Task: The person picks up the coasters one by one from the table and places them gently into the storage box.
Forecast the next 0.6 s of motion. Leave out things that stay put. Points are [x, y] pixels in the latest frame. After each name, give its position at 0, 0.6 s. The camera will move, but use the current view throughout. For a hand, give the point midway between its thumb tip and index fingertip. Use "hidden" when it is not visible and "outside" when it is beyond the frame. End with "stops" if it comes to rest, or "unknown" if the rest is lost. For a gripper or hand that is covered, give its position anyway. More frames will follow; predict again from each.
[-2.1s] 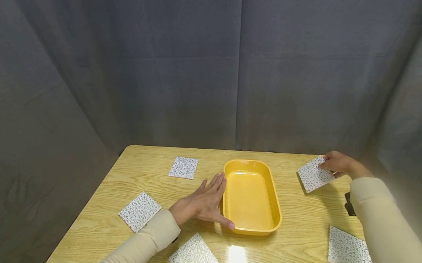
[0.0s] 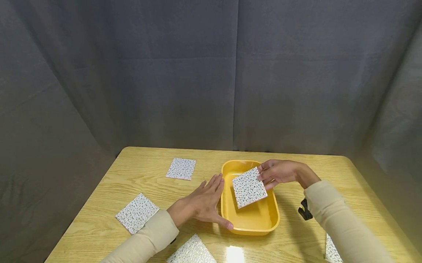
white speckled square coaster: [249, 188] [242, 200]
right hand: [255, 176] [266, 176]

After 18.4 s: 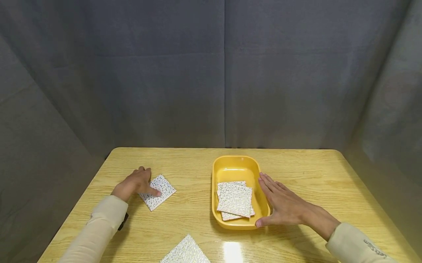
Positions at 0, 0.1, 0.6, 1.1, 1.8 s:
white speckled square coaster: [156, 192] [156, 192] [157, 192] [155, 192] [169, 176]
left hand: [159, 180] [161, 178] [163, 181] [161, 181] [165, 166]

